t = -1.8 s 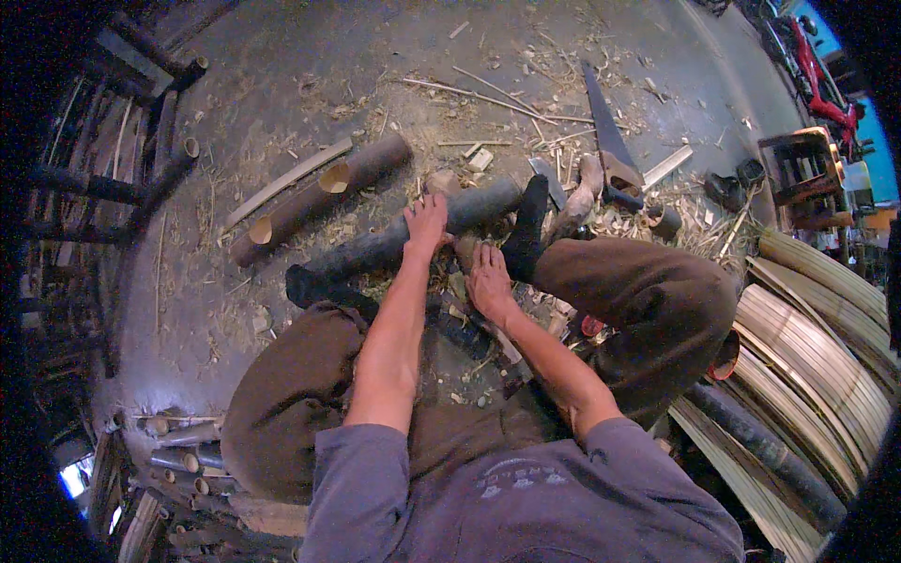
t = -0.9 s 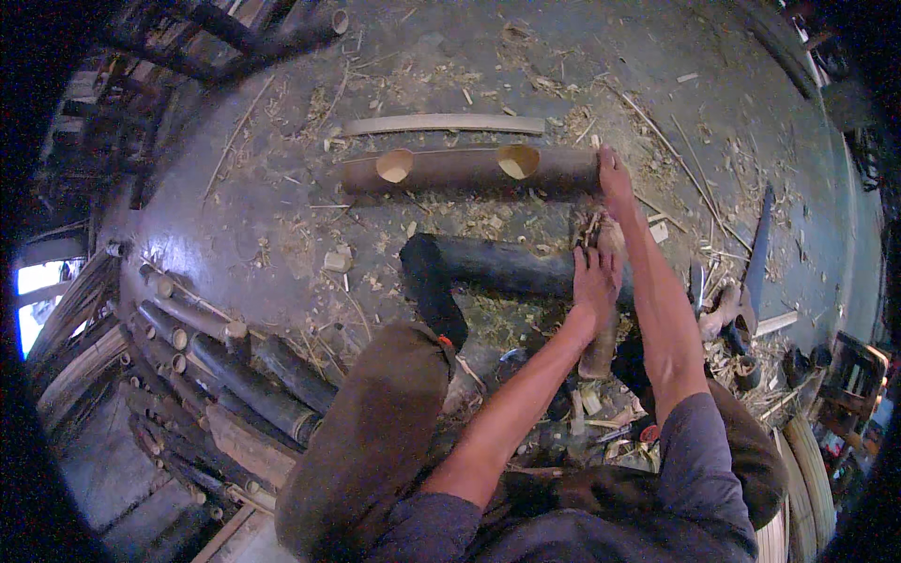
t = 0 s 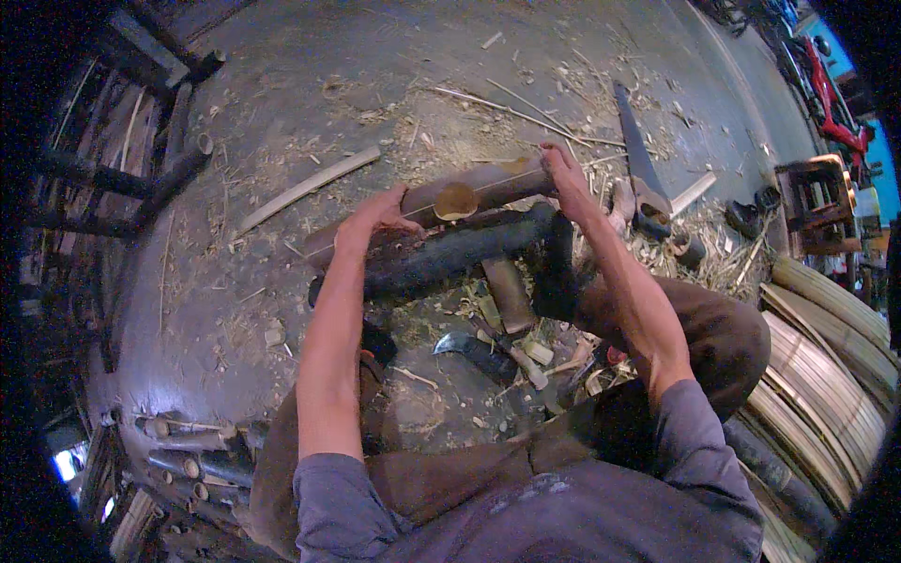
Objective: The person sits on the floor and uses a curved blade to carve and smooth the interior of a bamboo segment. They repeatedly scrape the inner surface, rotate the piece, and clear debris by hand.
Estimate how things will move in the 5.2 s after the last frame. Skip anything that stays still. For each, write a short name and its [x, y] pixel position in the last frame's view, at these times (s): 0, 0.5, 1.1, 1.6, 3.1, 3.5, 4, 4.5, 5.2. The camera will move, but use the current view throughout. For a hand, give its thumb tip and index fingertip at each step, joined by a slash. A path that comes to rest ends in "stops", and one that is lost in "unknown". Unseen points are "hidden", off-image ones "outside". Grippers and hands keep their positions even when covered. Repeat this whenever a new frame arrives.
curved blade knife with dark handle: [476, 353] [476, 353] [476, 353] [476, 353] [476, 353] [462, 353] [519, 250] [504, 240] [505, 237]
left hand: [417, 236]/[402, 192] [424, 233]/[411, 182] [431, 240]/[419, 189] [430, 238]/[420, 190] [435, 236]/[418, 192] [435, 234]/[418, 192] [440, 235]/[422, 184] stops
right hand: [543, 154]/[541, 150] [541, 158]/[540, 160] [547, 173]/[549, 177] [549, 175]/[552, 174] [510, 258]/[507, 241] [478, 364]/[476, 329] [517, 255]/[527, 241] [508, 243]/[517, 238] [507, 242]/[517, 237]

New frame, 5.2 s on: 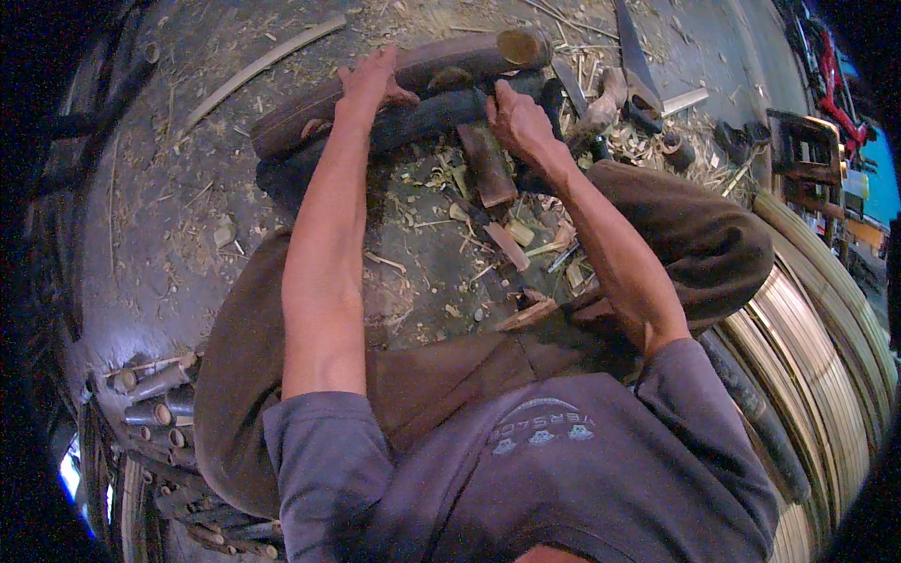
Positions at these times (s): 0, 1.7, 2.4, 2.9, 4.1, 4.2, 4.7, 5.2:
brown bamboo segment with two round holes: [401, 77] [405, 75] [390, 79] [380, 86] [396, 78] [380, 84] [388, 81] [363, 76]
curved blade knife with dark handle: [490, 96] [459, 198] [365, 133] [339, 145] [324, 143] [309, 157] [318, 151] [447, 222]
left hand: [407, 100]/[395, 54] [421, 62]/[416, 55] [426, 61]/[421, 52] [418, 66]/[415, 55] [420, 59]/[419, 56] [417, 61]/[415, 57] [433, 59]/[427, 53] [369, 94]/[356, 66]
right hand: [490, 106]/[500, 102] [433, 177]/[429, 157] [386, 147]/[395, 116] [387, 142]/[369, 136] [332, 153]/[342, 144] [327, 157]/[340, 148] [334, 155]/[346, 142] [440, 248]/[439, 205]

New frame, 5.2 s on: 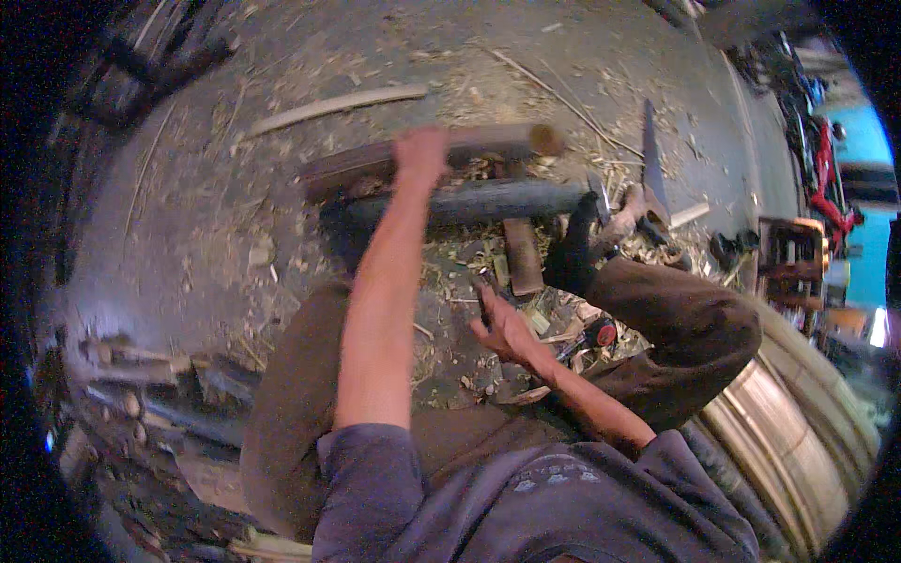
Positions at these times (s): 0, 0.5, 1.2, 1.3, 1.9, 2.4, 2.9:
brown bamboo segment with two round holes: [429, 151] [338, 167] [321, 157] stops
curved blade knife with dark handle: [486, 303] [464, 317] [580, 275] [600, 248] [599, 185] [522, 163] [636, 220]
knobby wooden club mallet: [622, 218] [622, 218] [622, 218] [622, 218] [622, 218] [622, 218] [811, 245]
left hand: [431, 169]/[425, 139] [373, 177]/[349, 137] [460, 217]/[474, 171] [461, 224]/[466, 173] [622, 203]/[606, 155] [552, 173]/[505, 148] [654, 247]/[654, 206]
right hand: [471, 324]/[476, 286] [464, 347]/[474, 312] [581, 319]/[583, 276] [603, 282]/[610, 254] [647, 172]/[637, 176] [645, 234]/[640, 229] [796, 297]/[800, 285]

